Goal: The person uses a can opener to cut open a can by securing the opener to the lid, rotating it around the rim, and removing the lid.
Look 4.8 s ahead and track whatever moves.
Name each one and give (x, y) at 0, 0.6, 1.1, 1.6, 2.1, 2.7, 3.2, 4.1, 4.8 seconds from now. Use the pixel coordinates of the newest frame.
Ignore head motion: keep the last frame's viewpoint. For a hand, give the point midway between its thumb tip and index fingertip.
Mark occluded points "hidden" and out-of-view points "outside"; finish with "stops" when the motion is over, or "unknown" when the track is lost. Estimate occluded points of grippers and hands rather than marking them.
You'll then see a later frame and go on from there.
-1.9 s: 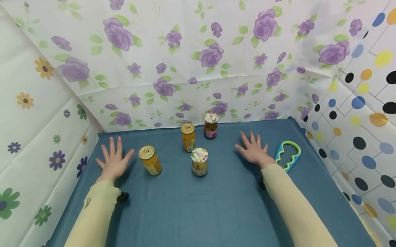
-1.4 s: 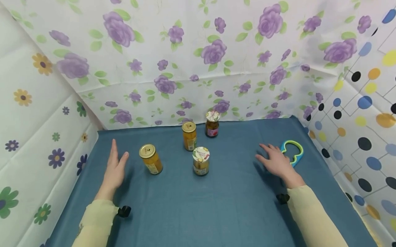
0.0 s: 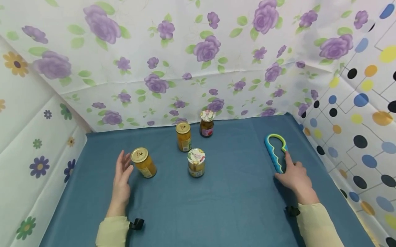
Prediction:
blue and green jar opener: (278, 152) (277, 155) (277, 152) (276, 146) (263, 137) (251, 135) (247, 137) (246, 138) (227, 140)
left hand: (128, 156) (130, 157) (136, 158) (139, 159) (141, 159) (145, 159) (147, 158) (148, 158) (156, 159)
right hand: (276, 160) (279, 164) (285, 160) (279, 153) (266, 145) (256, 142) (252, 144) (251, 145) (238, 143)

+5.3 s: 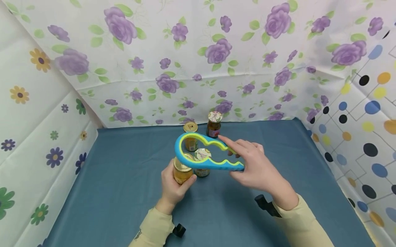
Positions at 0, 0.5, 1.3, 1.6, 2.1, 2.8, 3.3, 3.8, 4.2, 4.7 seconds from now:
blue and green jar opener: (206, 152) (193, 167) (190, 168) (189, 169) (189, 169) (188, 174) (188, 179) (191, 179) (199, 168) (210, 160)
glass jar of orange food: (183, 173) (194, 179) (194, 181) (193, 182) (194, 181) (193, 185) (194, 188) (196, 188) (187, 181) (175, 175)
gold jar lid with white underside: (183, 163) (196, 168) (197, 169) (196, 171) (197, 171) (196, 175) (197, 179) (200, 179) (207, 169) (217, 161)
left hand: (190, 165) (200, 171) (202, 173) (201, 174) (201, 174) (200, 178) (204, 184) (204, 186) (196, 180) (183, 172)
right hand: (223, 153) (212, 162) (205, 167) (203, 170) (204, 168) (204, 172) (207, 174) (208, 173) (212, 165) (219, 159)

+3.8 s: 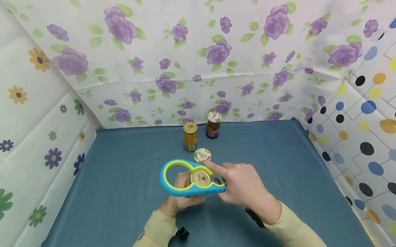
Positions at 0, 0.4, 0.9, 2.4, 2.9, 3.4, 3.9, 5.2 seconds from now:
blue and green jar opener: (192, 178) (199, 168) (210, 160) (217, 157) stops
glass jar of orange food: (196, 188) (187, 181) (176, 175) (143, 167) stops
gold jar lid with white underside: (200, 178) (207, 168) (217, 161) (223, 159) stops
left hand: (204, 186) (196, 180) (183, 172) (147, 160) (145, 159) (134, 160) (130, 162) (118, 161)
right hand: (208, 173) (212, 165) (220, 158) (225, 157) stops

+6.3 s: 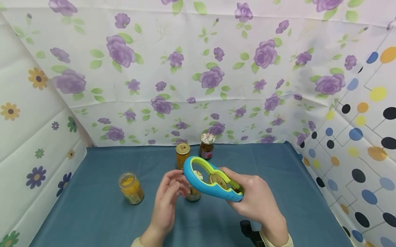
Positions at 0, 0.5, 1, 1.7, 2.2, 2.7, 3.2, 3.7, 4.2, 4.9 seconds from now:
blue and green jar opener: (212, 179) (209, 182) (206, 185) (198, 191) (196, 192) (195, 195) (195, 199) (194, 200) (194, 201) (202, 199)
gold jar lid with white underside: (218, 181) (216, 183) (213, 186) (205, 192) (204, 193) (203, 195) (203, 197) stops
left hand: (179, 174) (192, 176) (193, 180) (198, 184) (200, 188) (201, 188) (200, 189) (200, 191) (202, 191) (205, 192)
right hand: (220, 180) (217, 182) (215, 184) (211, 188) (211, 188) (211, 188) (211, 189) (210, 190) (211, 188) (214, 187)

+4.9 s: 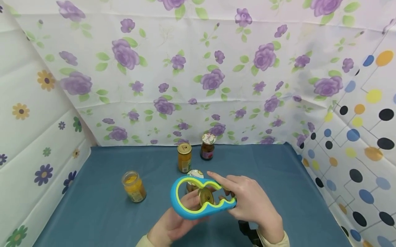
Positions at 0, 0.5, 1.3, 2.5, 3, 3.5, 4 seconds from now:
blue and green jar opener: (202, 196) (207, 193) stops
gold jar lid with white underside: (206, 196) (177, 204) (144, 210) (138, 210) stops
left hand: (205, 190) (179, 195) (147, 204) (141, 208) stops
right hand: (215, 185) (219, 183) (222, 183) stops

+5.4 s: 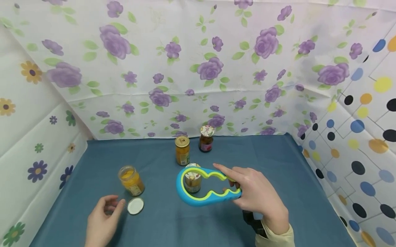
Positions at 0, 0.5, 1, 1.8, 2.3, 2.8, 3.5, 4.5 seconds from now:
blue and green jar opener: (207, 185) (215, 180) (222, 178) (223, 178) (224, 177) (221, 178) (220, 180) (204, 190)
yellowish jar with white patterned lid: (192, 178) (192, 178) (192, 178) (192, 178) (191, 178) (192, 179) (191, 181) (208, 193)
left hand: (121, 195) (114, 191) (142, 187) (178, 172) (193, 175) (196, 179) (197, 179) (212, 190)
right hand: (223, 177) (230, 175) (235, 174) (236, 175) (236, 174) (234, 175) (233, 176) (221, 178)

